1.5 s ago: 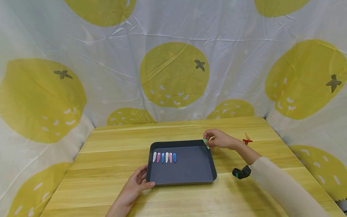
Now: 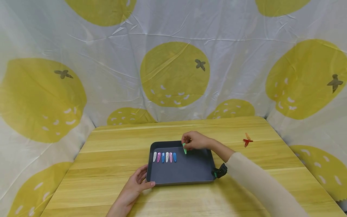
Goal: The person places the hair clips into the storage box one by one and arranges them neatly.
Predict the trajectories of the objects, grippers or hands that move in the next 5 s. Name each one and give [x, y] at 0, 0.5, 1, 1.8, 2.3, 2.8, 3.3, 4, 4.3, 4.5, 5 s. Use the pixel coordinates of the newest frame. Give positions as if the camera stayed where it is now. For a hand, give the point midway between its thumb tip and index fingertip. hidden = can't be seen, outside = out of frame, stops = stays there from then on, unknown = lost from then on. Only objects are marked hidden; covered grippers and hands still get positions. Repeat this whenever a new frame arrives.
green hair clip: [184, 148] [179, 157] stops
right hand: [180, 147] [175, 154] [174, 155] [178, 151] [185, 146] [197, 142] [216, 137] [237, 138] [241, 140] [242, 141] [240, 143]

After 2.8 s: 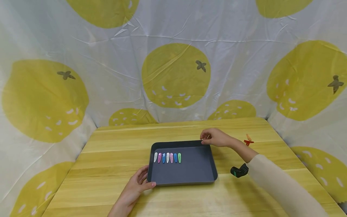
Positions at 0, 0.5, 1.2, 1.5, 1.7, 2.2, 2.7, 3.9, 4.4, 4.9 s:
red hair clip: [248, 144] [248, 144] [248, 144] [248, 144] [247, 144] [246, 145] hidden [237, 142] [228, 141] [218, 141]
right hand: [198, 142] [217, 138] [238, 139] [242, 141] [243, 142] [241, 143] [241, 144] [234, 140] [225, 139] [214, 140]

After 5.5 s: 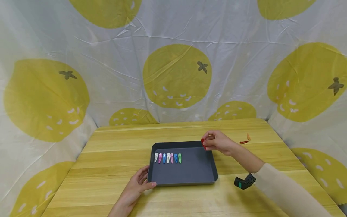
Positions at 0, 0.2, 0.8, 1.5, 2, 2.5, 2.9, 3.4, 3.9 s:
red hair clip: [204, 144] [199, 146] [190, 151] [185, 156] stops
right hand: [200, 142] [195, 144] [185, 150] [180, 155] [180, 157] [180, 157] [182, 155] [188, 151] [199, 143]

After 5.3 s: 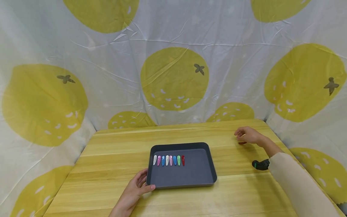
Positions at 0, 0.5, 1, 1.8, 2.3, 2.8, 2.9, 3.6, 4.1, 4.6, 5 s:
red hair clip: [242, 143] [242, 142] [241, 142] [238, 142] [230, 140] [221, 140] [219, 140] [205, 145] [195, 150] [189, 157] [188, 159]
right hand: [232, 138] [237, 144] [237, 146] [233, 142] [226, 140] [217, 139] [215, 140] [201, 143] [190, 149] [185, 156] [184, 158]

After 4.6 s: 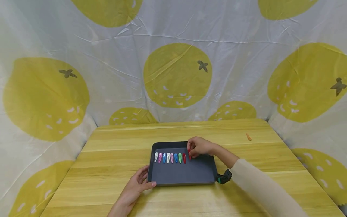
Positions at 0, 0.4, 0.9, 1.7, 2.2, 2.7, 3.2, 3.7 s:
right hand: [186, 153] [185, 155] [184, 157] [191, 152] [196, 147] [202, 143] [214, 137] unknown

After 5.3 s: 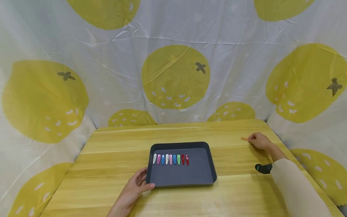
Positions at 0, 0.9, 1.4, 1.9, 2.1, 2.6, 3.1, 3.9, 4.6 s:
orange hair clip: [246, 139] [242, 136] [237, 137] [223, 138] [218, 138] [207, 144] [195, 154] [192, 159] hidden
right hand: [246, 141] [241, 137] [234, 135] [221, 136] [217, 137] [205, 142] [192, 151] [187, 156] unknown

